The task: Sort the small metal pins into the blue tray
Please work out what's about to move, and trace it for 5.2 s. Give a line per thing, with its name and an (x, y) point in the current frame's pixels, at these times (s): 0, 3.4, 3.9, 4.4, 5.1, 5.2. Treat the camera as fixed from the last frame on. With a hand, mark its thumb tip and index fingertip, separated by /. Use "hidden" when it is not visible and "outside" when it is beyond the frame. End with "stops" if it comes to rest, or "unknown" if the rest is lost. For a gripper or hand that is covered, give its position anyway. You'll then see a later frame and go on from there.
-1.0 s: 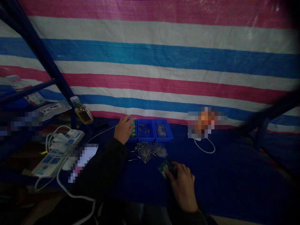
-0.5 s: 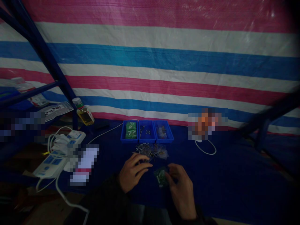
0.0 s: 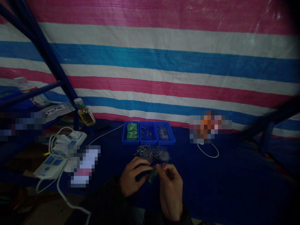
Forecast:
small bag of green parts: (152, 175) (140, 157) (143, 156) (142, 168) (145, 166) (146, 166)
left hand: (150, 175)/(154, 170) (136, 160)/(136, 160) (135, 161)/(141, 156) (137, 162)/(141, 163) (139, 166)/(140, 158) (139, 166)/(143, 160)

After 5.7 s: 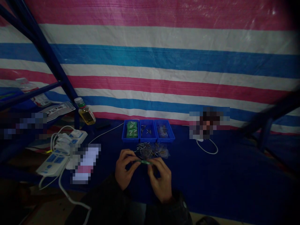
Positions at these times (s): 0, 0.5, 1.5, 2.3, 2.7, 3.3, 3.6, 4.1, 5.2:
small bag of green parts: (145, 162) (144, 157) (133, 129) stops
left hand: (139, 161)/(140, 161) (136, 160)/(142, 156) (130, 127)/(129, 123) (137, 132)/(138, 128) (136, 159)/(136, 156) (139, 158)/(139, 161) (143, 156)/(144, 157) (144, 157)/(145, 161) (142, 155)/(143, 163)
right hand: (150, 165)/(146, 163) (152, 163)/(148, 160) (151, 164)/(156, 181) (162, 161)/(167, 172) (162, 164)/(166, 175) (148, 155)/(146, 158) (148, 158)/(144, 158) (150, 158)/(145, 157) (153, 159)/(148, 158)

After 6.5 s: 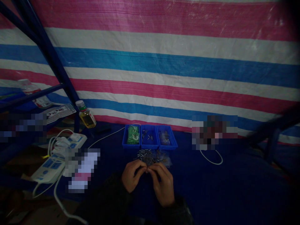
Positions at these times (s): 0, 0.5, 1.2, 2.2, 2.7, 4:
small clear plastic bag: (147, 169) (149, 169) (148, 167) (148, 169) (164, 156) (165, 160)
left hand: (147, 167)/(148, 173) (147, 168)/(149, 174) (144, 164)/(146, 169) (147, 167)/(148, 172) (133, 154)/(133, 155) (143, 163)/(145, 166)
right hand: (151, 169)/(147, 172) (152, 167)/(151, 177) (154, 168)/(150, 168) (152, 168)/(150, 175) (165, 151)/(164, 150) (149, 166)/(144, 163)

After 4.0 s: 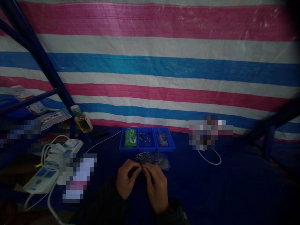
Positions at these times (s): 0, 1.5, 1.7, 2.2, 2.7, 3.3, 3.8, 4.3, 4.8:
left hand: (140, 168)/(142, 170) (142, 173)/(143, 181) (140, 170)/(141, 180) (140, 171)/(141, 180) (140, 170)/(141, 177) (140, 170)/(141, 176) (139, 170)/(141, 176) (141, 171)/(142, 176) (139, 168)/(139, 172)
right hand: (147, 170)/(141, 167) (148, 171)/(144, 179) (146, 173)/(141, 175) (147, 173)/(143, 174) (147, 173)/(143, 174) (148, 173)/(143, 173) (147, 173)/(144, 173) (150, 172)/(145, 176) (151, 171)/(146, 173)

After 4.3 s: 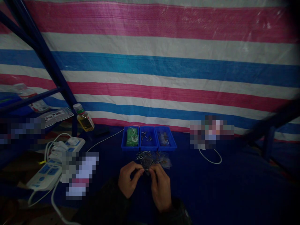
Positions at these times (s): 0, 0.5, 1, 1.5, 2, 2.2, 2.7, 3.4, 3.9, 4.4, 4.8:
small clear plastic bag: (147, 171) (146, 170) (145, 171) (146, 171) (146, 170) (145, 170) (158, 158) (165, 162) stops
small clear plastic bag: hidden hidden hidden hidden hidden hidden (148, 164) (146, 166) (143, 170) stops
left hand: (143, 169)/(144, 174) (141, 166)/(142, 170) (141, 166)/(143, 173) (145, 172)/(146, 178) (141, 167)/(143, 171) (141, 166)/(142, 169) (136, 162)/(138, 162) (136, 162)/(137, 166) (140, 168)/(142, 172) (142, 170)/(144, 171) (142, 170)/(143, 173)
right hand: (152, 170)/(148, 174) (153, 169)/(148, 170) (152, 170)/(147, 172) (149, 170)/(147, 178) (151, 169)/(147, 172) (151, 169)/(147, 171) (156, 153)/(154, 155) (148, 165)/(145, 166) (145, 170)/(141, 171) stops

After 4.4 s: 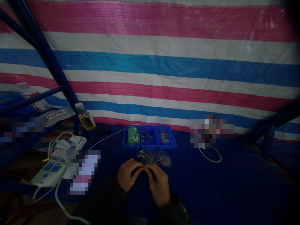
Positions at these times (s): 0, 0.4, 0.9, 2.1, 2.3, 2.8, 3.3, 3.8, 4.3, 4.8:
right hand: (147, 168)/(142, 168) (148, 169)/(142, 169) (147, 169)/(144, 171) (149, 168)/(145, 171) (148, 168)/(145, 171) (149, 169)/(145, 169) (147, 168)/(145, 174) (147, 168)/(143, 172) stops

